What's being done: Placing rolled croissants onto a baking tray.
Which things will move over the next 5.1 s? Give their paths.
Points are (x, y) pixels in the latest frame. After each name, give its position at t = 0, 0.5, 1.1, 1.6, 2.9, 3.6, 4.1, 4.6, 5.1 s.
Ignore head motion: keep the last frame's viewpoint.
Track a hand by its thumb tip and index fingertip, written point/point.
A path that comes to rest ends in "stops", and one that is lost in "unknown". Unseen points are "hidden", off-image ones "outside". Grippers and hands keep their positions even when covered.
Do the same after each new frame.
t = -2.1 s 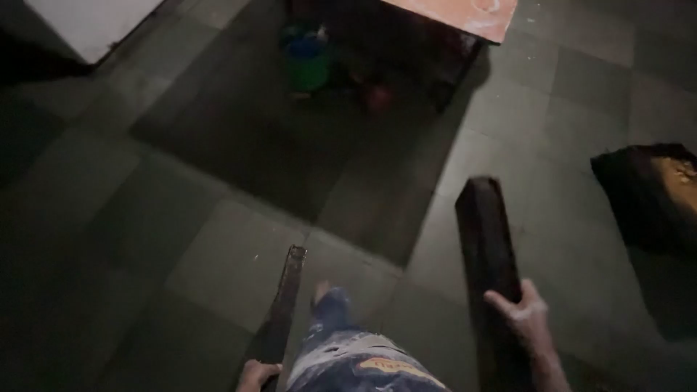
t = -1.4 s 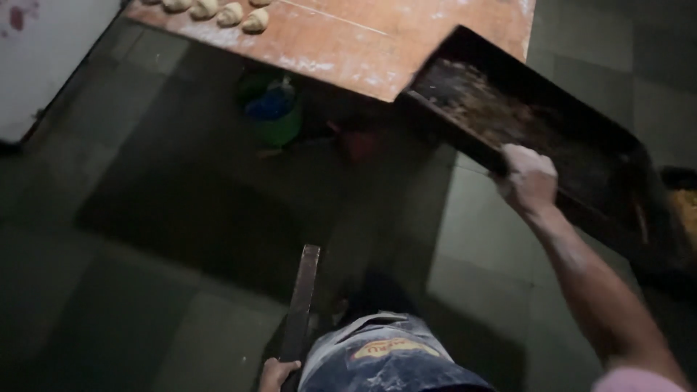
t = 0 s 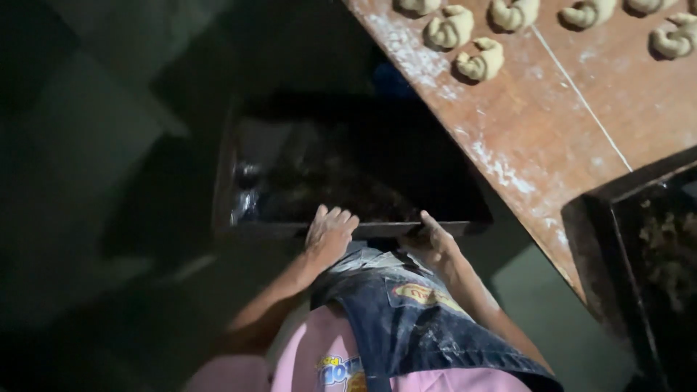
dark baking tray: (348, 169) (356, 90) (345, 96) (366, 49) hidden hidden hidden hidden hidden
rolled raw croissant: (482, 60) (482, 60) (482, 60) (482, 60) outside outside outside outside outside
left hand: (352, 235)/(353, 226) (333, 200)/(329, 183) (298, 292)/(292, 293) (308, 206)/(307, 205) (404, 143)/(401, 141) (558, 96)/(560, 90) (553, 94)/(556, 87) stops
right hand: (427, 213)/(416, 228) (397, 159)/(412, 152) (407, 164)/(414, 163) (453, 107)/(451, 116) outside outside outside outside outside

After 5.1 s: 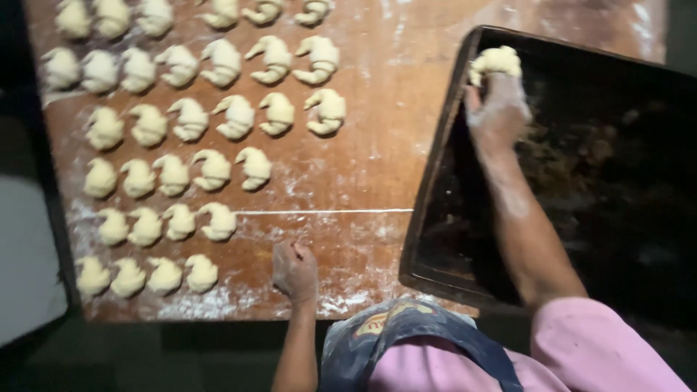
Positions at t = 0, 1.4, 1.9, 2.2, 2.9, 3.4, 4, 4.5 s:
rolled raw croissant: (326, 111) (470, 131) (473, 129) (472, 129) (467, 134) stops
rolled raw croissant: (317, 60) (317, 60) (317, 60) (317, 60) (308, 60) (449, 188) (444, 207) (434, 232)
right hand: (468, 84)/(480, 82) (472, 146)/(461, 119) (472, 155)/(509, 125) (480, 150)/(506, 127) (302, 62)/(312, 43) (445, 191)/(440, 165) (445, 217)/(436, 192) (441, 242)/(423, 216)

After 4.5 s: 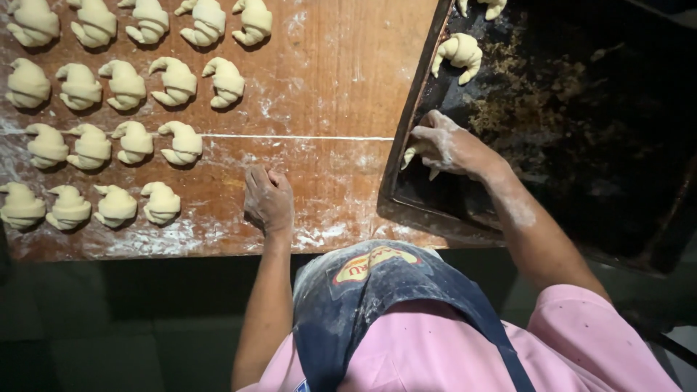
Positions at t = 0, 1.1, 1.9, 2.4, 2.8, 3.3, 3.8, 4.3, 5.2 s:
rolled raw croissant: (458, 53) (458, 53) (444, 86) (441, 81) (450, 68) (454, 77) stops
rolled raw croissant: (252, 20) (252, 20) (252, 20) (252, 20) (252, 20) (258, 23) (314, 7) (565, 30) (542, 19)
right hand: (426, 162)/(410, 136) (464, 94)/(487, 64) (446, 95)/(444, 67) (446, 92)/(440, 57) (450, 88)/(445, 43) (249, 21)/outside (311, 13)/outside (558, 45)/(557, 15) (547, 38)/(574, 10)

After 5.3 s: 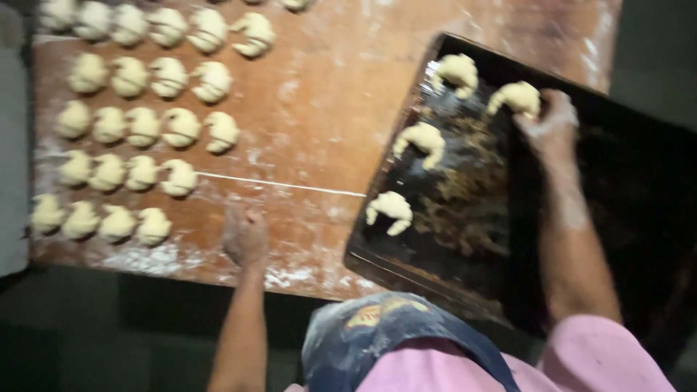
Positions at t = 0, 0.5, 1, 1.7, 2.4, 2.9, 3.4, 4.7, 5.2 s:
rolled raw croissant: hidden outside outside (489, 165) (485, 166) (478, 173) (484, 169) hidden (488, 172)
rolled raw croissant: (253, 35) (253, 35) (253, 35) (253, 35) (253, 35) (253, 35) (253, 35) (315, 121) (449, 243)
right hand: (522, 113)/(546, 92) outside outside (490, 175)/(483, 154) (482, 178)/(478, 151) (482, 189)/(473, 161) (489, 187)/(513, 172) (333, 120)/(337, 106) (446, 248)/(440, 229)

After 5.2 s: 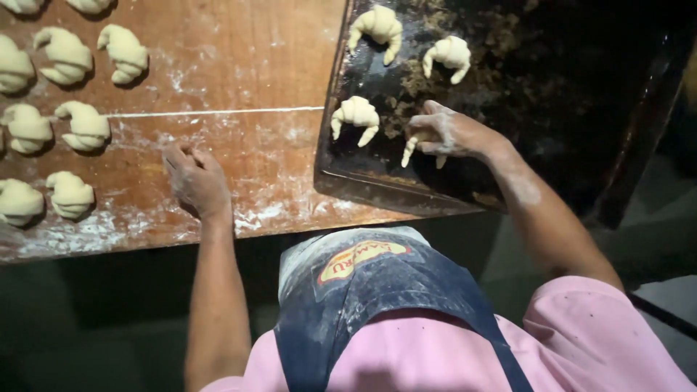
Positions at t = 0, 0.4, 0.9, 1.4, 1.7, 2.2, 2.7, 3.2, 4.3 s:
rolled raw croissant: (124, 53) (124, 53) (124, 53) (124, 53) (124, 53) (124, 56) (504, 13) outside outside
left hand: (192, 154)/(190, 148) (408, 161)/(429, 156) (413, 152)/(418, 148) (292, 157)/(293, 142) (169, 182)/(162, 179) (163, 181)/(162, 189) (177, 179)/(168, 180) (177, 181)/(173, 182) (162, 177)/(156, 178)
right hand: (420, 150)/(410, 131) (442, 155)/(461, 118) (435, 155)/(459, 134) (409, 122)/(418, 104) (168, 83)/(188, 61) (120, 59)/(124, 34) (503, 23)/outside (537, 14)/outside outside

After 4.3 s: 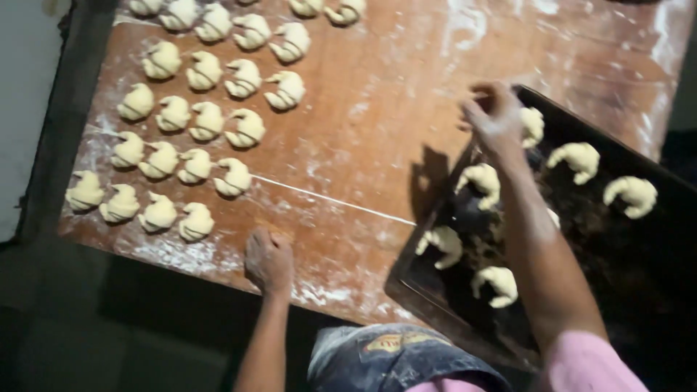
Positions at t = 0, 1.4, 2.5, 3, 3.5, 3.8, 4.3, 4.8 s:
rolled raw croissant: (345, 11) (590, 276) (605, 249) (597, 253) stops
rolled raw croissant: (284, 89) (284, 89) (284, 89) (284, 89) (284, 89) (285, 94) (404, 212) (566, 333)
left hand: (272, 235)/(266, 234) (325, 224)/(322, 213) (588, 268)/(590, 266) (411, 239)/(412, 232) (246, 234)/(243, 235) (239, 232)/(236, 236) (259, 230)/(253, 226) (542, 334)/(558, 319)
right hand: (465, 102)/(472, 88) (596, 285)/(589, 262) (594, 267)/(629, 263) (548, 250)/(563, 240) (291, 96)/(319, 88) (280, 94)/(297, 74) (404, 216)/(416, 193) (568, 340)/(557, 314)

